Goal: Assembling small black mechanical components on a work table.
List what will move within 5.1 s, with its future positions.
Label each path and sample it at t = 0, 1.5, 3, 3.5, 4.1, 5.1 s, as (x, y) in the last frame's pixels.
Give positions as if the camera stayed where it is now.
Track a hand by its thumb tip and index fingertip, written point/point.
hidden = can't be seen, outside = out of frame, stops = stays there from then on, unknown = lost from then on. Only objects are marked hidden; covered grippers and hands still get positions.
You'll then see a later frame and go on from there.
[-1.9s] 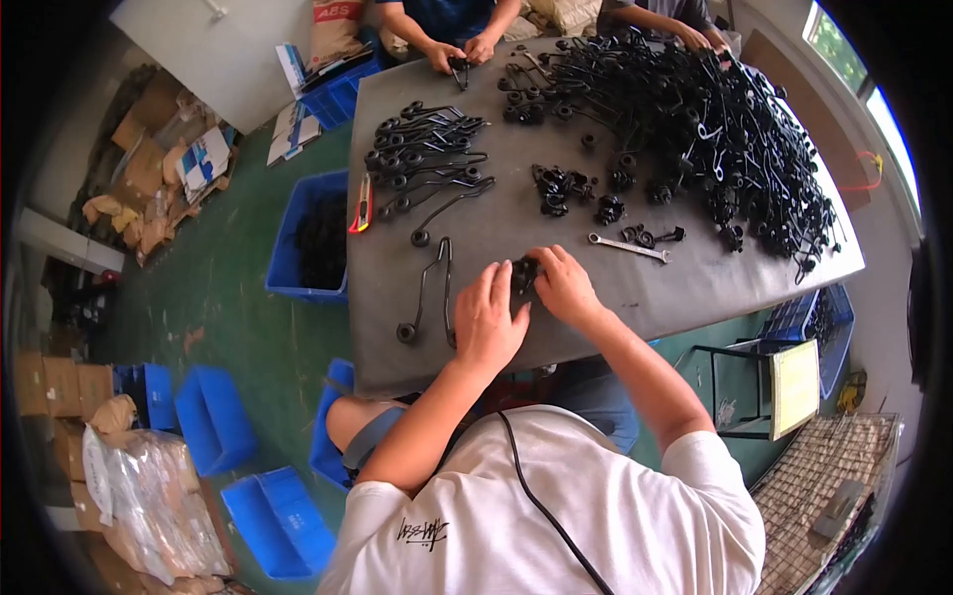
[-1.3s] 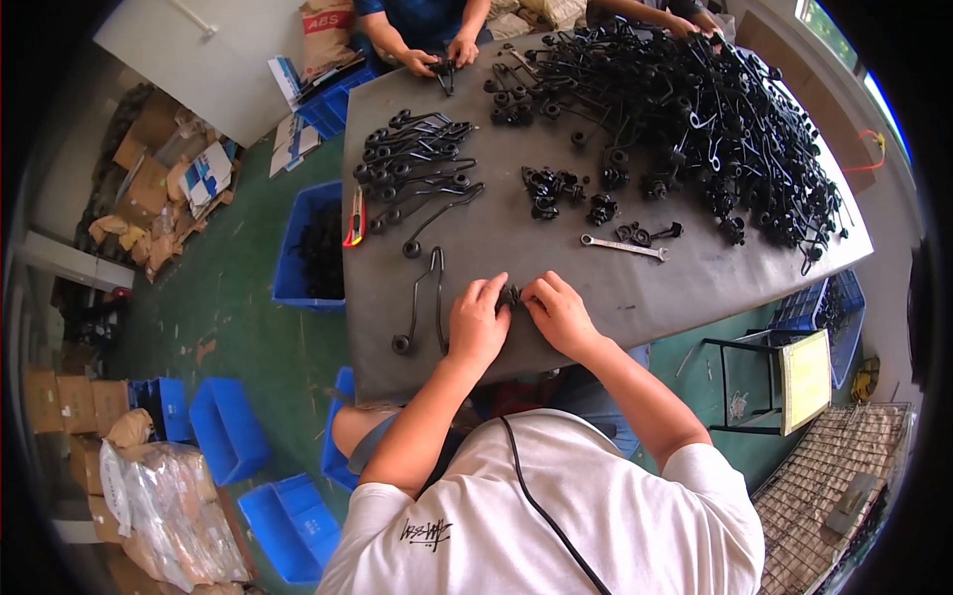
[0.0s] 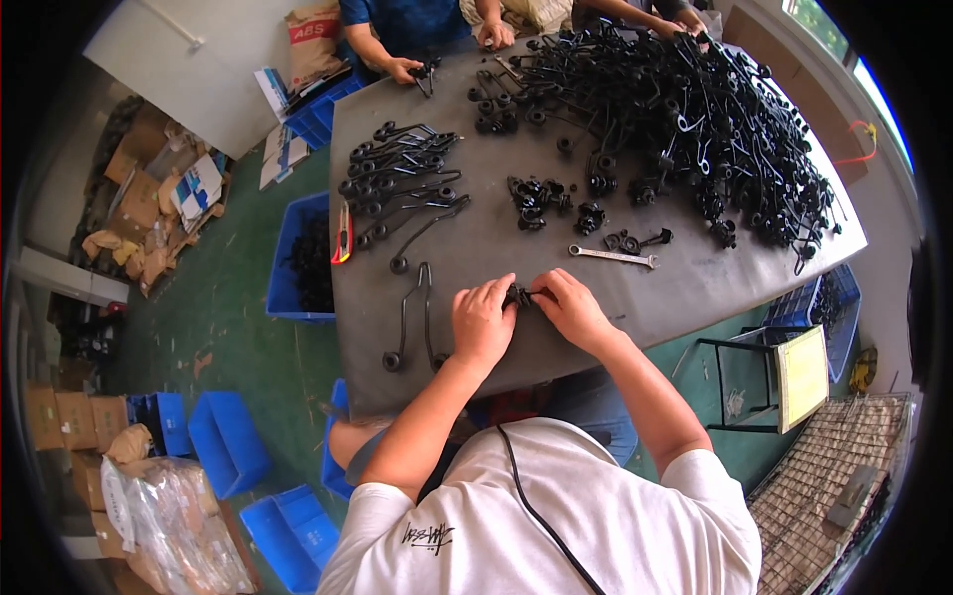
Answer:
black V-shaped wire frame with round ends: (417, 320) (482, 313) stops
black clamp fitting with knob: (518, 296) (489, 295) (478, 303) (475, 301) stops
small black clamp plate: hidden hidden (556, 267) (556, 267) (544, 266) (476, 292)
left hand: (511, 304)/(510, 275) (479, 341)/(463, 309) (473, 325)/(458, 306) (480, 321)/(465, 290) stops
right hand: (536, 300)/(539, 290) (506, 299)/(496, 275) (494, 305)/(479, 282) (494, 310)/(485, 282) (552, 268)/(543, 257) (483, 296)/(490, 286)

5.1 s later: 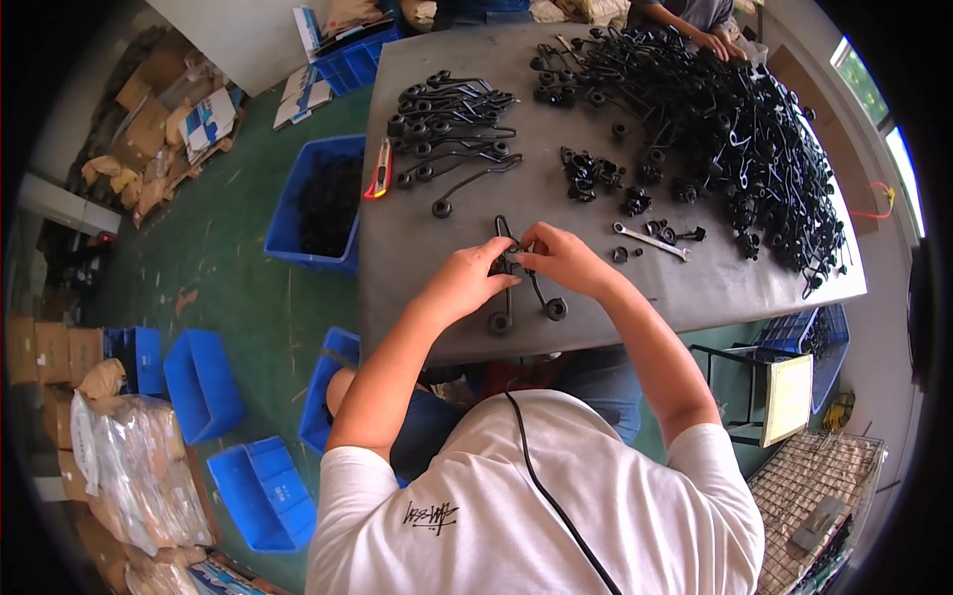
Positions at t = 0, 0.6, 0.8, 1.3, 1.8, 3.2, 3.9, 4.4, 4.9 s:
black V-shaped wire frame with round ends: (518, 278) (510, 271) (483, 275) (507, 283) (531, 287) (535, 291) stops
black clamp fitting with knob: (508, 262) (504, 256) (478, 260) (497, 265) (518, 265) (523, 271) stops
small black ring washer: (619, 254) (619, 254) (619, 254) (583, 262) (538, 272) hidden hidden hidden hidden
small black nut: (637, 251) (637, 251) (637, 251) (637, 251) (637, 251) (545, 278) stops
left hand: (515, 283)/(509, 248) (493, 273)/(478, 229) (466, 271)/(439, 235) (488, 276)/(473, 268) (516, 279)/(506, 276) stops
right hand: (524, 257)/(530, 250) (555, 261)/(560, 251) (605, 257)/(621, 240) (575, 276)/(574, 262) (531, 280)/(535, 261) (548, 286)/(549, 272) (547, 289)/(549, 278) stops

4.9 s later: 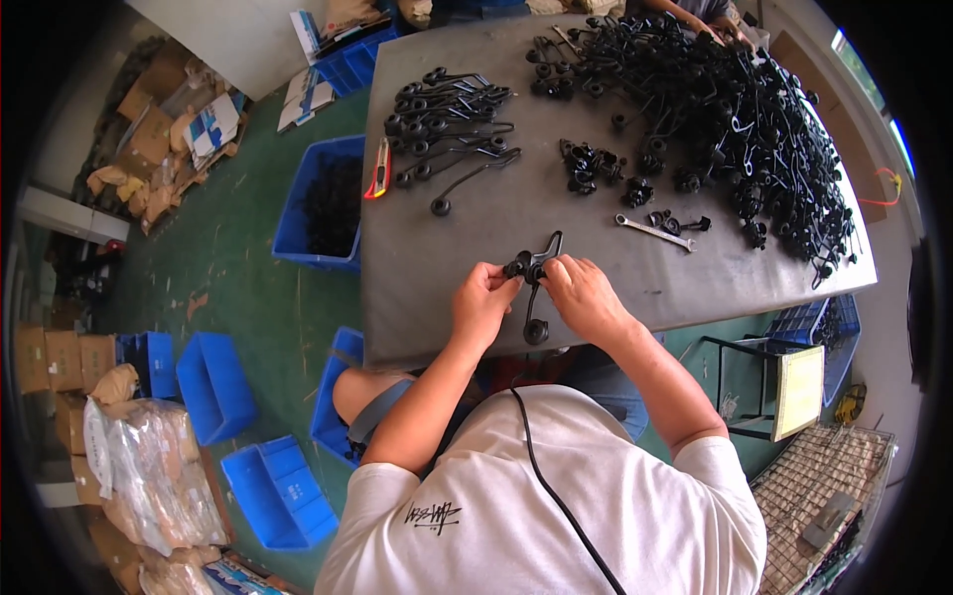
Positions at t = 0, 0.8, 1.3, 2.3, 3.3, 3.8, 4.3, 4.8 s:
black V-shaped wire frame with round ends: (536, 289) (537, 290) (537, 291) (540, 291) (539, 287) (532, 286) (526, 279) (530, 268)
right hand: (544, 284)/(551, 277) (553, 283)/(554, 271) (552, 289)/(549, 275) (553, 277)/(561, 273) (546, 273)/(559, 274) (535, 280)/(550, 278) (533, 272)/(544, 281) (568, 255)/(575, 268)

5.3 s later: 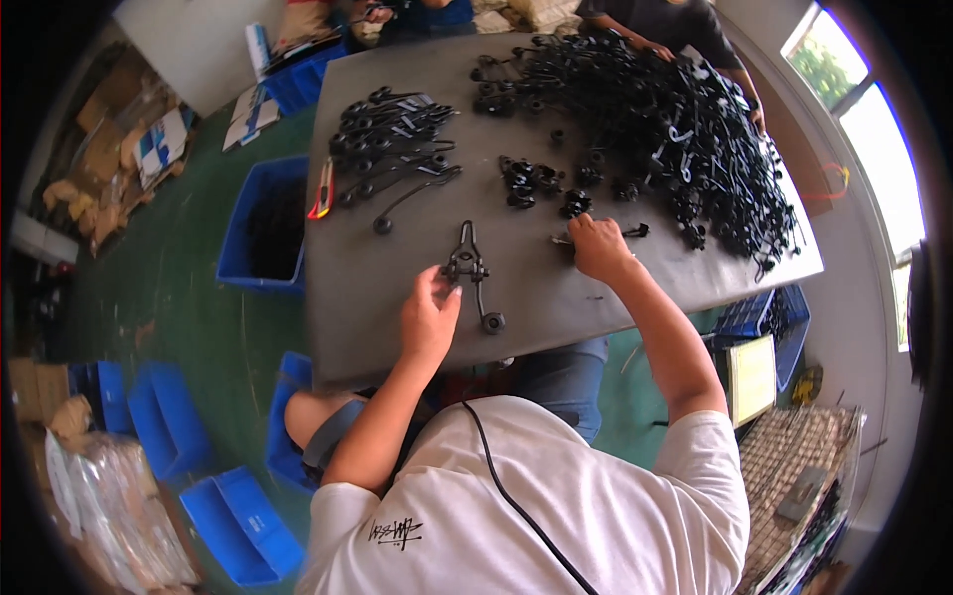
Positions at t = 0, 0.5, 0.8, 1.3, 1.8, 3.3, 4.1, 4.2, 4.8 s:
black V-shaped wire frame with round ends: (417, 192) (417, 192) (417, 192) (417, 192) (417, 192) (405, 265) (380, 255) (377, 254) (385, 261)
black clamp fitting with knob: hidden hidden hidden hidden hidden hidden (483, 207) (470, 237) (479, 277)
silver combination wrench: (587, 244) (548, 299) (537, 298) (518, 220) (529, 306) (540, 231) stops
left hand: (456, 292)/(436, 270) (464, 298)/(444, 271) (465, 300)/(447, 272) (464, 300)/(449, 273) (463, 299)/(448, 271) (319, 354)/(289, 332) (389, 260)/(357, 231) (390, 252)/(358, 219) (470, 288)/(470, 255)
right hand: (578, 248)/(574, 231) (527, 292)/(526, 286) (516, 288)/(518, 279) (510, 227)/(511, 240) (507, 296)/(508, 286) (455, 263)/(445, 243) (491, 215)/(490, 195) (475, 245)/(471, 225) (544, 248)/(548, 232)

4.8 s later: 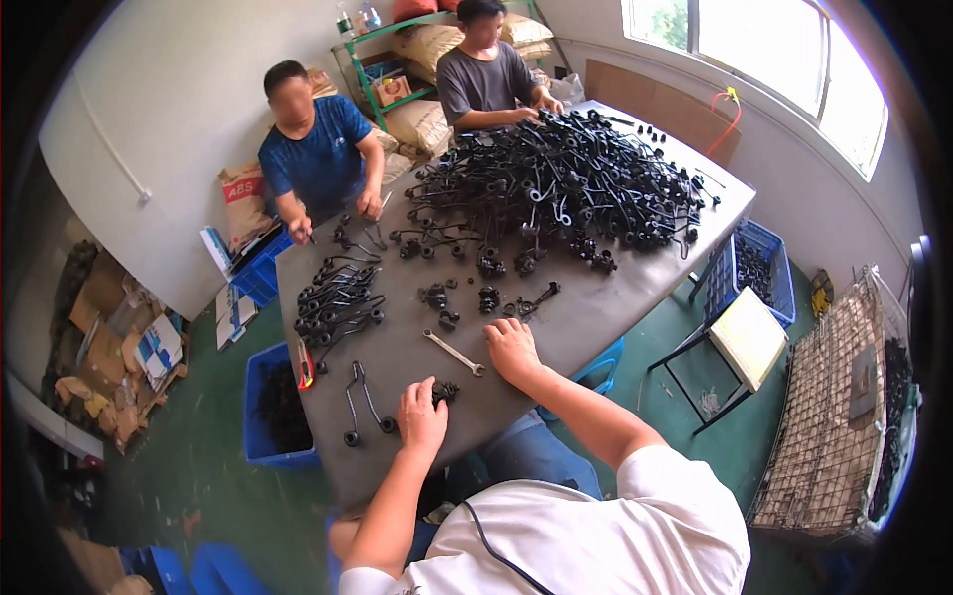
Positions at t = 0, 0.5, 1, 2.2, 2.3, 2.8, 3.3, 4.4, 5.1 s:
black V-shaped wire frame with round ends: (363, 405) (363, 405) (363, 405) (363, 405) (363, 405) (363, 405) (363, 405) (379, 402) (389, 402)
black clamp fitting with knob: (444, 391) (436, 388) (446, 375) (442, 379) (442, 381) (456, 382) (463, 374) (393, 388) (390, 392)
left hand: (441, 402)/(429, 377) (438, 396)/(430, 372) (448, 384)/(434, 365) (445, 399)/(425, 381) (451, 397)/(432, 377) (448, 398)/(440, 372) (457, 389)/(446, 371) (397, 409)/(363, 383) (386, 408)/(374, 384)
right hand: (486, 345)/(483, 331) (449, 379)/(457, 376) (462, 370)/(466, 362) (456, 380)/(447, 368) (460, 384)/(450, 373) (468, 389)/(457, 368) (479, 378)/(471, 360) (410, 392)/(398, 376) (405, 393)/(393, 378)

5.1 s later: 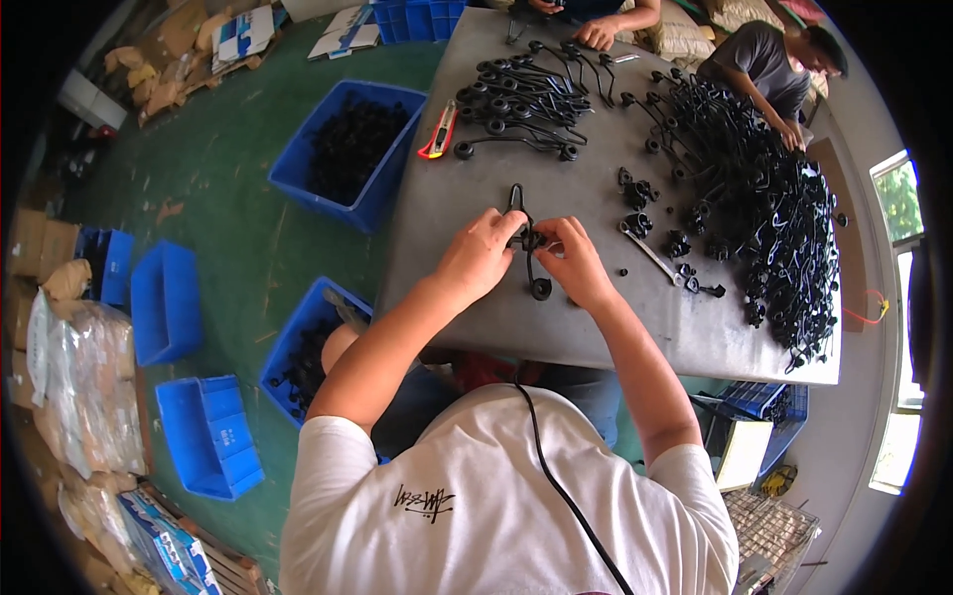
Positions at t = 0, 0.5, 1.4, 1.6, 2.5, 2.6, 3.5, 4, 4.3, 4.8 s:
black clamp fitting with knob: (529, 238) (530, 239) (533, 232) (535, 233) (524, 230) (518, 226) (512, 227) (518, 230) (511, 223) (513, 224)
left hand: (509, 250)/(523, 219) (502, 250)/(520, 220) (507, 239)/(521, 217) (505, 241)/(520, 219) (507, 241)/(517, 213) (511, 237)/(516, 208) (510, 243)/(517, 213) (519, 246)/(529, 225) (573, 313)/(575, 289) (597, 301)/(597, 284)
right hand: (540, 252)/(541, 227) (535, 253)/(537, 227) (536, 244)/(541, 225) (536, 242)/(541, 223) (529, 239)/(533, 229) (529, 237)/(528, 232) (531, 226)/(512, 225) (523, 223)/(512, 238) stops

